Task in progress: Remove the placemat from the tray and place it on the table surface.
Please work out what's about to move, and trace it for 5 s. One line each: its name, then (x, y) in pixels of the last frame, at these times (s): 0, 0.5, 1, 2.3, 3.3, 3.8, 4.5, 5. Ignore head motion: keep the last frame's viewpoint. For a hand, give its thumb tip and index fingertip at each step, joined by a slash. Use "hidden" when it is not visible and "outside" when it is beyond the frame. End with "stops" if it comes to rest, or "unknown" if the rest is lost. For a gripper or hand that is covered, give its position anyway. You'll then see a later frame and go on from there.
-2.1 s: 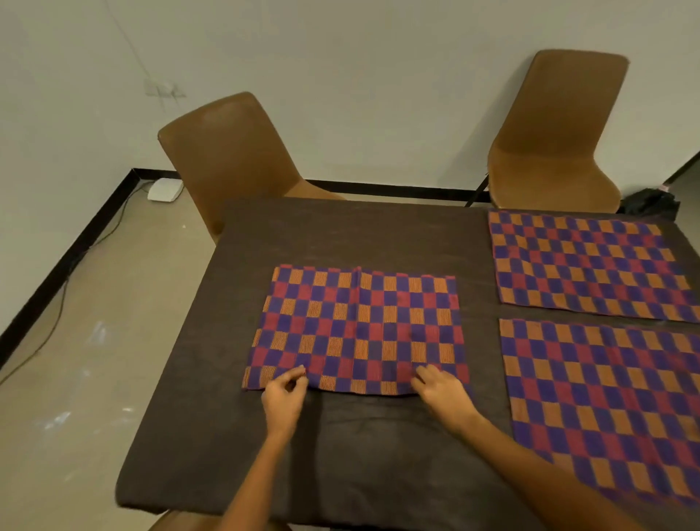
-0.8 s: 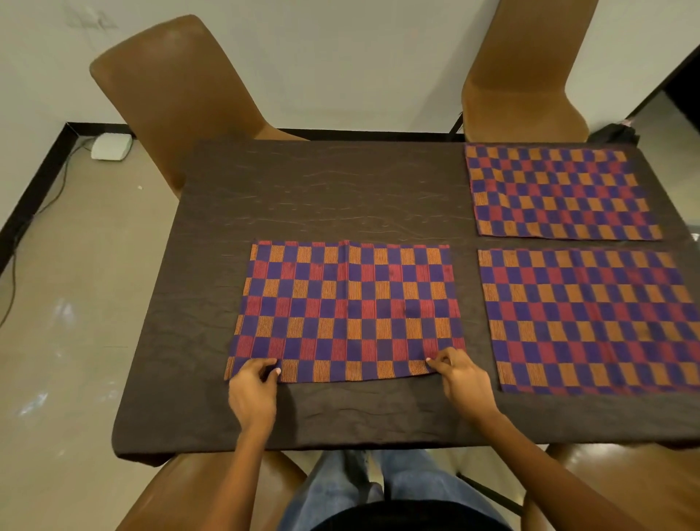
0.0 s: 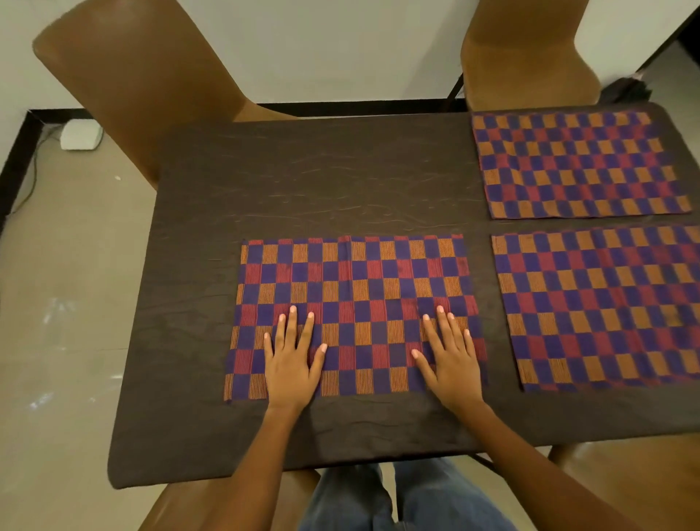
checkered placemat: (353, 314) (353, 319) (353, 318) (350, 315) (375, 311) stops
left hand: (320, 342)/(306, 313) (320, 347)/(304, 318) (347, 308)/(344, 281) (323, 281)/(306, 256) (619, 392)/(611, 383) outside outside outside
right hand: (417, 349)/(430, 314) (420, 353)/(433, 319) (355, 316)/(356, 288) (408, 284)/(430, 261) (666, 416)/(646, 401) outside outside outside

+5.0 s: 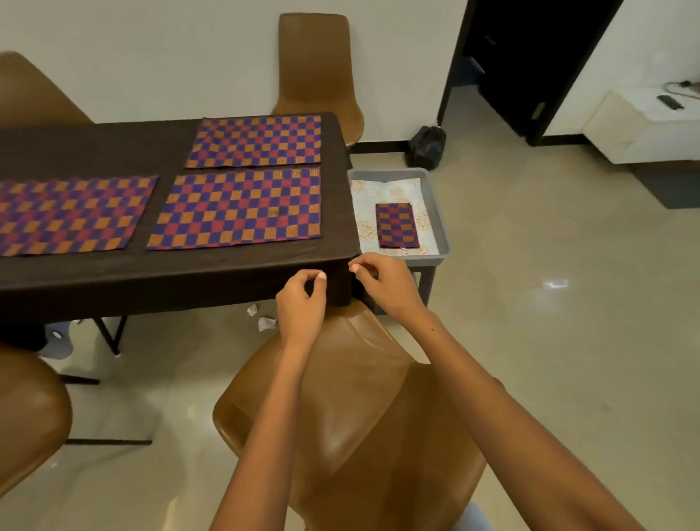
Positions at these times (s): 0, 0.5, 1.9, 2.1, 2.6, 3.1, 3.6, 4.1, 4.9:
checkered placemat: (396, 224) (396, 224) (402, 213) (397, 196) (415, 161) (422, 187) (261, 377) (93, 386) outside
left hand: (319, 272)/(320, 269) (412, 232)/(407, 234) (387, 224)/(384, 226) (389, 204)/(389, 203) (412, 152)/(416, 142) (402, 189)/(401, 180) (235, 435)/(218, 440) (67, 436)/(47, 438) outside
right hand: (354, 264)/(349, 263) (428, 228)/(422, 232) (391, 216)/(378, 215) (394, 195)/(388, 196) (412, 169)/(419, 166) (396, 204)/(400, 209) (260, 344)/(258, 345) (102, 343)/(106, 345) outside

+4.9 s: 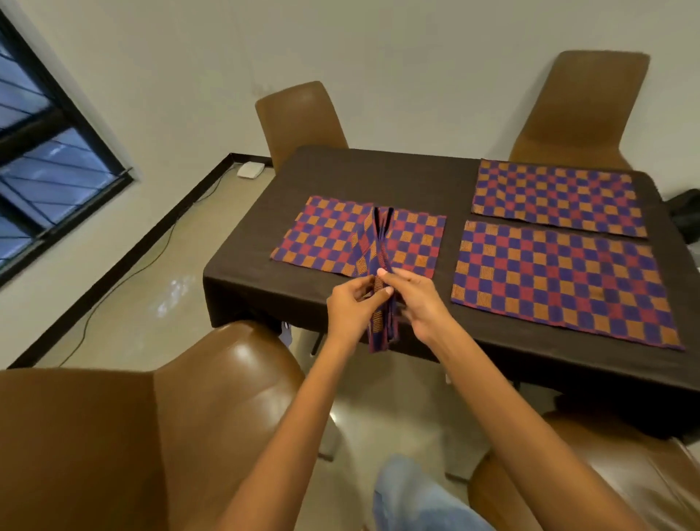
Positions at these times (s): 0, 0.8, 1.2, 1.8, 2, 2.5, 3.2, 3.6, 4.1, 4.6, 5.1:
checkered placemat: (378, 274) (388, 173) (399, 168) (393, 178) (394, 174) (393, 149) (401, 126) (392, 140) (393, 171) stops
left hand: (389, 283)/(376, 269) (384, 170)/(383, 172) (393, 161)/(401, 139) (392, 166)/(395, 157) (380, 157)/(379, 153) (374, 124)/(372, 121) (359, 90)/(370, 86) (348, 157)/(352, 160) (332, 180)/(327, 179) (330, 181)/(328, 181) (327, 183)/(323, 181)
right hand: (378, 267)/(374, 265) (391, 166)/(388, 169) (400, 155)/(399, 156) (407, 169)/(396, 161) (419, 171)/(411, 159) (440, 138)/(436, 132) (445, 93)/(437, 87) (437, 173)/(428, 165) (448, 189)/(445, 198) (447, 189)/(452, 188) (448, 196)/(456, 188)

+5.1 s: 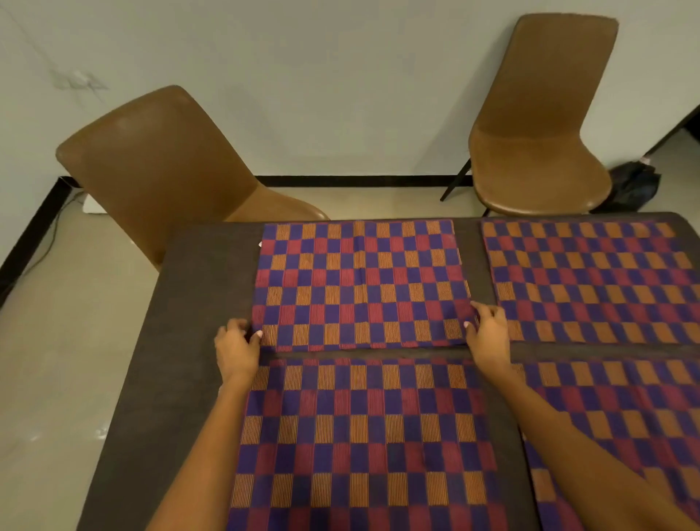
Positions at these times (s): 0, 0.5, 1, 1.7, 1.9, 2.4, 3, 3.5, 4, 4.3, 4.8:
checkered placemat: (364, 447) (356, 475) (354, 486) (370, 494) (370, 490) (369, 483) (361, 478) (361, 458) stops
left hand: (256, 335)/(245, 327) (236, 443)/(223, 423) (222, 465)/(209, 456) (227, 489)/(216, 469) (230, 486)/(222, 462) (235, 485)/(224, 460) (312, 483)/(290, 435) (278, 376)/(258, 358) (251, 339)/(250, 332) (246, 346)/(250, 339) (350, 347)/(354, 318)
right hand: (469, 324)/(475, 305) (465, 433)/(488, 415) (484, 463)/(492, 459) (500, 493)/(504, 490) (506, 492)/(508, 487) (512, 494)/(507, 490) (414, 488)/(417, 440) (463, 378)/(472, 365) (477, 335)/(480, 328) (476, 342)/(479, 335) (363, 344)/(365, 326)

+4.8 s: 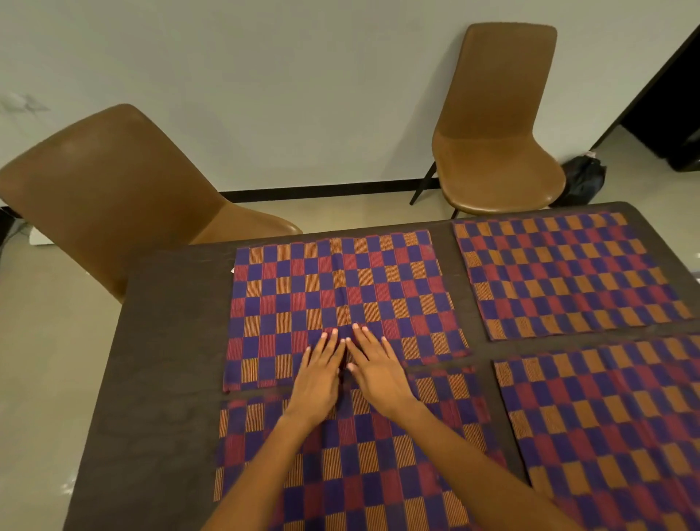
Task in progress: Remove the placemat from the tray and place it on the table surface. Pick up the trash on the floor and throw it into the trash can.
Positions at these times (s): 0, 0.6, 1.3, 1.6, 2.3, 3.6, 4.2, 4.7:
left hand: (337, 364)/(338, 333) (340, 410)/(329, 378) (282, 488)/(267, 447) (296, 485)/(293, 464) outside outside outside outside
right hand: (350, 359)/(350, 340) (395, 409)/(409, 371) (458, 466)/(466, 425) (478, 472)/(475, 447) outside outside outside outside

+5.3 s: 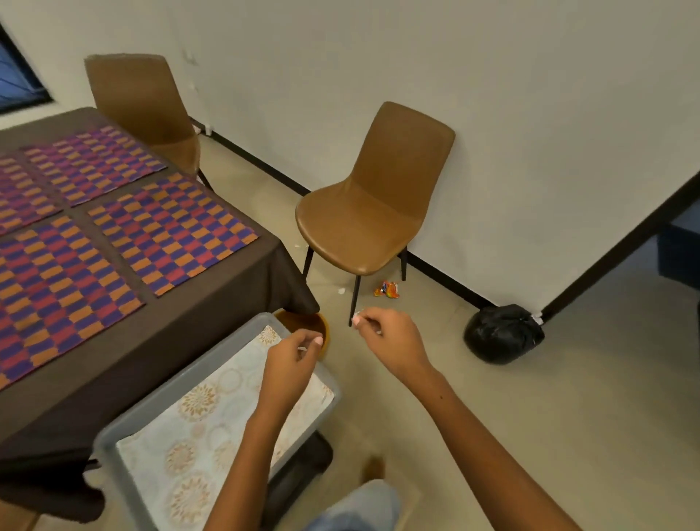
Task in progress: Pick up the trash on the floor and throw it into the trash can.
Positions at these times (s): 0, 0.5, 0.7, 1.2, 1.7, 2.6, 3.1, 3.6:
orange snack wrapper: (387, 289) (387, 289) (387, 289) (387, 289) (387, 289) (375, 296) (369, 308) (375, 312)
left hand: (322, 329)/(326, 328) (371, 228)/(371, 230) (379, 232)/(379, 234) (369, 298)/(369, 298) (367, 307)/(361, 311) (365, 307)/(368, 305) (369, 302)/(367, 302) (372, 305)/(371, 308)
right hand: (359, 311)/(358, 319) (404, 215)/(402, 224) (397, 224)/(395, 230) (376, 302)/(371, 302) (361, 311)/(362, 311) (371, 296)/(370, 293) (369, 297)/(370, 297) (347, 298)/(339, 293)

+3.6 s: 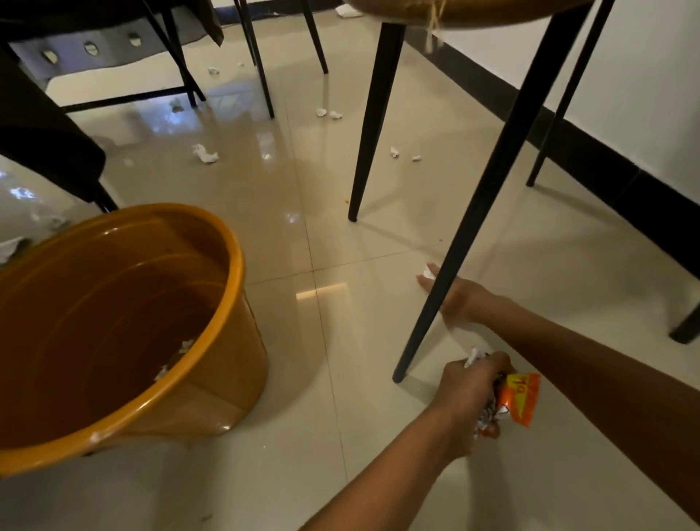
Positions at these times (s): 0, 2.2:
orange snack wrapper: (510, 399) outside
left hand: (511, 364)/(499, 372) outside
right hand: (437, 296)/(422, 274) (106, 217)/(123, 241)

